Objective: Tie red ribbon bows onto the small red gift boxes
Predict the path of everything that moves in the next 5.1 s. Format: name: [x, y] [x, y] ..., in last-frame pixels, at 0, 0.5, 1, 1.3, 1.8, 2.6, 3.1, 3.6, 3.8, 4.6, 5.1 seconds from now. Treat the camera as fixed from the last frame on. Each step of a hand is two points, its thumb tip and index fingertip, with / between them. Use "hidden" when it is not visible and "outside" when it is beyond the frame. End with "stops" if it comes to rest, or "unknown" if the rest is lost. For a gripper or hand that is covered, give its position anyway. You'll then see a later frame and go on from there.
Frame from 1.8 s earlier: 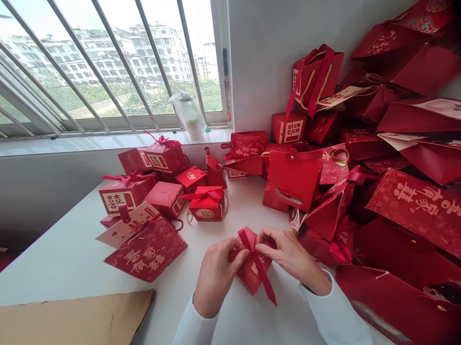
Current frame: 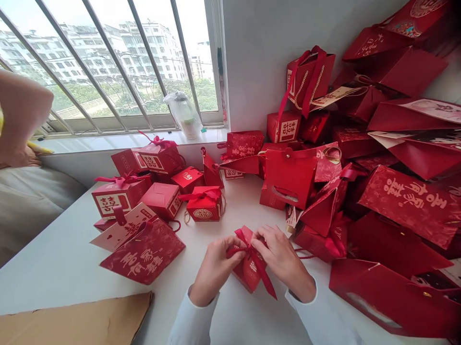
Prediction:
left hand: [245, 251]/[248, 254] [249, 256]/[248, 261] [243, 251]/[247, 256] [240, 243]/[243, 244] [249, 246]/[252, 249] [227, 257]/[226, 258] [221, 260]/[219, 259] [241, 253]/[243, 252] [244, 251]/[246, 253] stops
right hand: [255, 237]/[255, 249] [254, 240]/[257, 250] [254, 238]/[257, 248] [254, 238]/[258, 248] [255, 239]/[258, 248] [258, 239]/[259, 247] [257, 239]/[258, 247] [257, 245]/[253, 249] [253, 247]/[250, 251] [254, 245]/[251, 247] [253, 243]/[257, 245]

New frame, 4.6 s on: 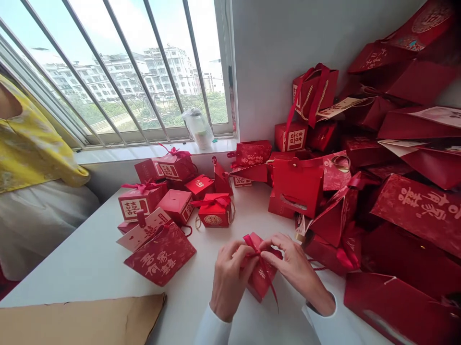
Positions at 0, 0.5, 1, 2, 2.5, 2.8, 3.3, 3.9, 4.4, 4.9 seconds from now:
left hand: [253, 254]/[257, 255] [253, 252]/[258, 256] [253, 255]/[259, 258] [253, 260]/[262, 261] [241, 264]/[249, 261] [244, 249]/[243, 242] [242, 257]/[242, 253] [236, 265]/[233, 261] [230, 257]/[230, 256] [247, 233]/[246, 246]
right hand: [264, 250]/[261, 253] [263, 248]/[267, 250] [266, 252]/[264, 248] [265, 250]/[264, 255] [272, 245]/[269, 247] [275, 252]/[277, 253] [275, 251]/[278, 254] [274, 251]/[273, 239] [274, 250]/[275, 235] [270, 253]/[271, 239]

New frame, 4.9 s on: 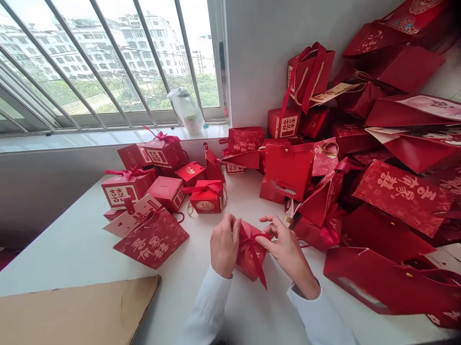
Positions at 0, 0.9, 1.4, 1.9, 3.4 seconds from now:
left hand: [237, 218]/[236, 230] [234, 219]/[233, 229] [248, 234]/[247, 234] [242, 241]/[242, 242] [256, 255]/[240, 220]
right hand: [258, 236]/[259, 223] [257, 233]/[266, 224] [259, 231]/[264, 224] [268, 224]/[269, 219] [270, 248]/[265, 239]

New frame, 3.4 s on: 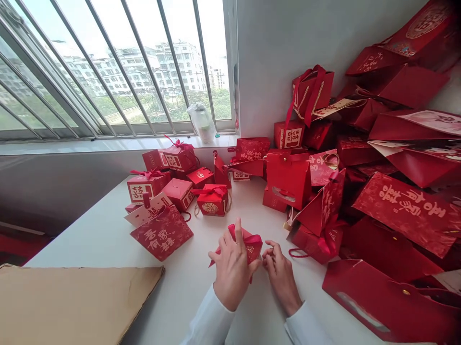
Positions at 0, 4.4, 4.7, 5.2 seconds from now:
red gift box with bow, gold emblem and cord handles: [212, 200] [226, 209] [250, 221] [244, 223]
left hand: [253, 256]/[240, 221] [224, 214]/[225, 185] [256, 238]/[251, 198] [241, 221]/[240, 220]

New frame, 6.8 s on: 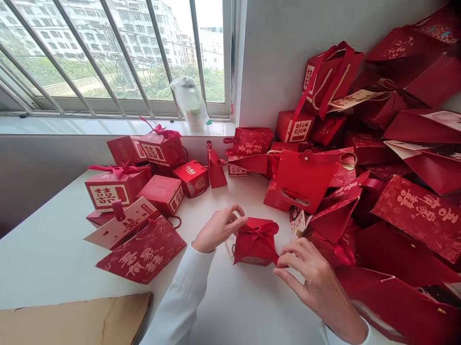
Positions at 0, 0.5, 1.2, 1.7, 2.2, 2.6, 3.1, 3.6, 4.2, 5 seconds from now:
left hand: [248, 218]/[245, 221] [247, 228]/[244, 234] [252, 225]/[249, 233] [251, 220]/[248, 228] [251, 224]/[245, 233] [252, 225]/[243, 233] [252, 224]/[246, 232] [254, 217]/[252, 219] [254, 213]/[252, 214] [242, 212]/[240, 211]
right hand: [279, 265]/[283, 270] [264, 237]/[263, 239] [268, 237]/[265, 240] [271, 231]/[267, 239] [266, 235]/[266, 242] [265, 241]/[270, 257] [265, 246]/[268, 255] [261, 250]/[270, 268] [265, 259]/[279, 260] [276, 224]/[269, 216]

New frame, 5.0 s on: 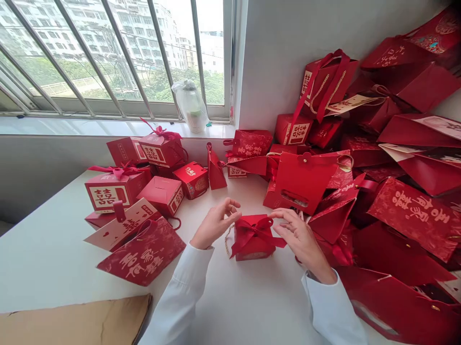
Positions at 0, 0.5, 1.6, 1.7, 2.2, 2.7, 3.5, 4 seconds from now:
left hand: [241, 212]/[239, 212] [244, 241]/[232, 254] [246, 250]/[237, 267] [245, 252]/[237, 269] [238, 238]/[232, 235] [249, 228]/[248, 231] [258, 214]/[246, 226] [258, 223]/[257, 227]
right hand: [275, 224]/[268, 217] [267, 225]/[269, 231] [275, 238]/[267, 225] [274, 240]/[267, 223] [276, 233]/[267, 224] [264, 233]/[255, 227] [260, 233]/[257, 235] [280, 225]/[271, 213]

